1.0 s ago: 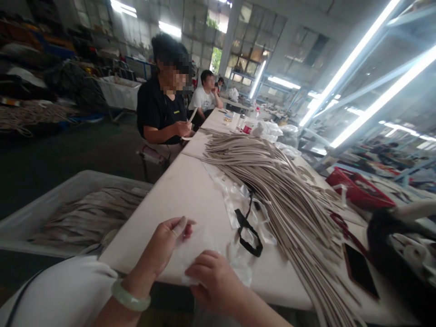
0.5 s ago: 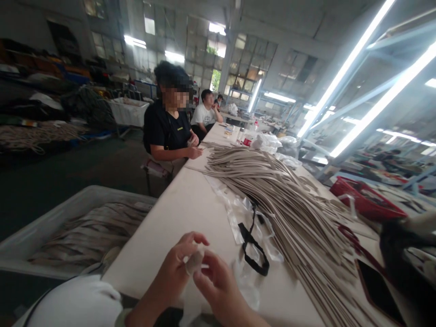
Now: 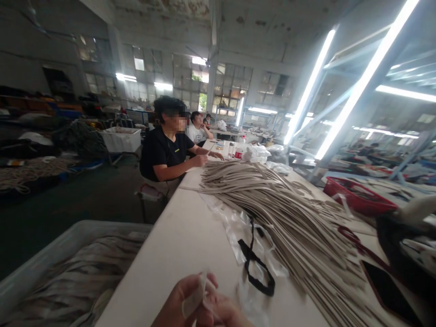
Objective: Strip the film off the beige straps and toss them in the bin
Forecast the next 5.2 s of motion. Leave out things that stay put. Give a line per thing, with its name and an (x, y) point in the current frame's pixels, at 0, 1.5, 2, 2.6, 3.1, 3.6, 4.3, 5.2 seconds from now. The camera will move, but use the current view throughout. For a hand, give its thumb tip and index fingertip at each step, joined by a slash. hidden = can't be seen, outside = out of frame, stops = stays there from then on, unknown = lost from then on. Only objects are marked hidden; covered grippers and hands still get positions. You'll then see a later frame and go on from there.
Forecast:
beige strap: hidden hidden hidden hidden (327, 297) (322, 285) (233, 247) (231, 248)
clear plastic film sleeve: (203, 291) hidden hidden (197, 261) (195, 259) (194, 264) (195, 284) (195, 313)
bunch of clear plastic film strips: (238, 232) (220, 208) (216, 221) (223, 211) (221, 223) stops
right hand: (211, 308)/(211, 319) (214, 192)/(217, 189) (214, 228)/(215, 222) (224, 209)/(228, 196) (301, 252)/(305, 258) (295, 239)/(298, 248) (246, 232)/(245, 229) (241, 226)/(240, 226)

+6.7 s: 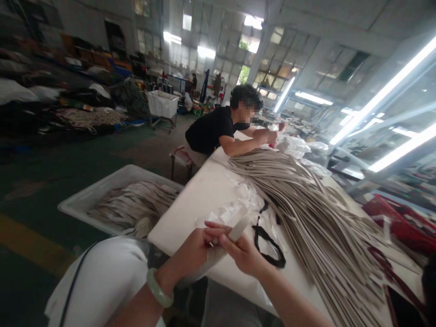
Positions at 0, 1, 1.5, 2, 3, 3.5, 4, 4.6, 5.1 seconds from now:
beige strap: (236, 233) (224, 251) (257, 222) (222, 208) (191, 166) (109, 160) hidden hidden hidden
clear plastic film sleeve: (208, 254) (206, 259) (210, 245) (200, 237) (185, 179) (107, 169) hidden hidden hidden
clear plastic film sleeve: hidden hidden hidden hidden (206, 221) (206, 221) (206, 221) (209, 224) (220, 225)
left hand: (226, 249)/(217, 257) (226, 249)/(230, 255) (215, 245)/(207, 261) (197, 210)/(195, 211) (182, 212)/(180, 207) (181, 219)/(183, 214) (206, 253)/(211, 254) (204, 225)/(207, 224) (224, 215)/(222, 216)
right hand: (224, 234)/(211, 230) (223, 240)/(208, 247) unknown

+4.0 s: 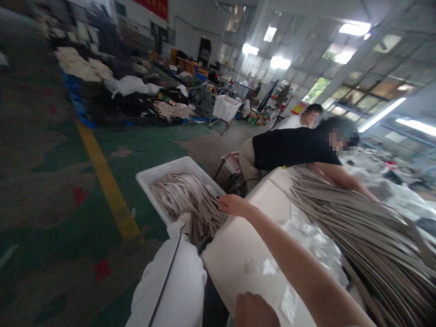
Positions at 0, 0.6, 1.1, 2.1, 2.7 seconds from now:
clear plastic film sleeve: (267, 267) (271, 275) (311, 309) (335, 322) (327, 319)
left hand: (262, 317)/(266, 320) (264, 272)/(267, 273) (323, 299)/(309, 288) outside outside
right hand: (220, 207)/(219, 203) (277, 281)/(267, 269) (313, 316)/(292, 303) outside outside

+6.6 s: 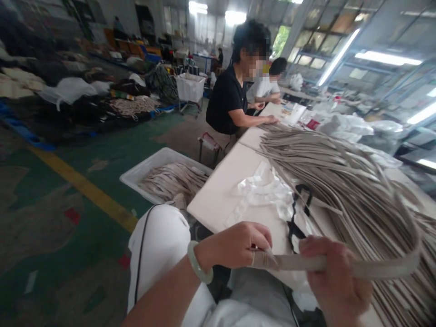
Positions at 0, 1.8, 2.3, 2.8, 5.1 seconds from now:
beige strap: (354, 268) (302, 240) (317, 227) (248, 243) hidden
clear plastic film sleeve: (267, 259) (256, 245) (242, 260) (237, 281) hidden
left hand: (281, 268)/(263, 269) (269, 242)/(264, 251) (252, 273)/(247, 267) (261, 215)/(253, 224) unknown
right hand: (331, 250)/(305, 262) (310, 228)/(283, 223) unknown

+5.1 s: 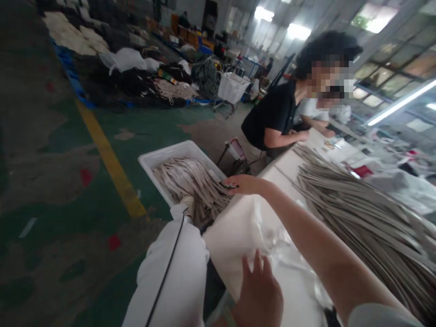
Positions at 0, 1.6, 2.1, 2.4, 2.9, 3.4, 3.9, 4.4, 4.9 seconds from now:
clear plastic film sleeve: hidden hidden hidden (311, 285) (316, 298) (298, 305) outside outside outside
bunch of clear plastic film strips: (279, 241) (331, 223) (349, 246) (362, 268) (362, 268) (356, 265) (328, 256) (326, 251) (326, 251)
black fabric loop: (341, 316) (341, 316) (341, 316) (341, 316) (341, 316) (341, 316) (326, 301) (359, 320) (359, 320)
right hand: (230, 195)/(225, 185) (333, 214)/(334, 209) (309, 227)/(310, 216) outside/(334, 300) outside (398, 314)/(375, 292) (369, 268)/(370, 255) outside outside

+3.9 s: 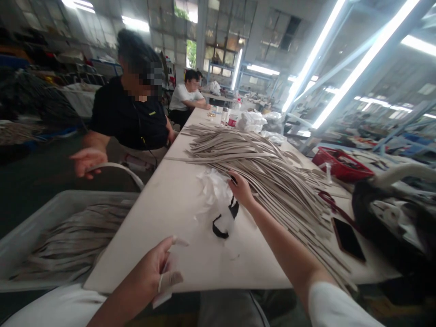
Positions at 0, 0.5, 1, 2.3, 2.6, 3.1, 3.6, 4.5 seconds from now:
beige strap: hidden (302, 248) (302, 241) (229, 207) (216, 207) (207, 207) (195, 251) (207, 271)
clear plastic film sleeve: (174, 259) (190, 252) (187, 265) (170, 264) (174, 265) (167, 286) (160, 304) outside
left hand: (186, 272)/(189, 246) (201, 263)/(199, 239) (203, 266)/(197, 244) (187, 250)/(179, 255) (189, 250)/(183, 252) (190, 251)/(191, 252) (171, 309)/(166, 296) (175, 321)/(174, 317)
right hand: (229, 182)/(228, 174) (290, 216)/(290, 216) (281, 210)/(284, 221) (215, 211)/(211, 217) (195, 222)/(196, 232) (182, 242)/(179, 249) (202, 212)/(184, 229) (179, 295)/(162, 289)

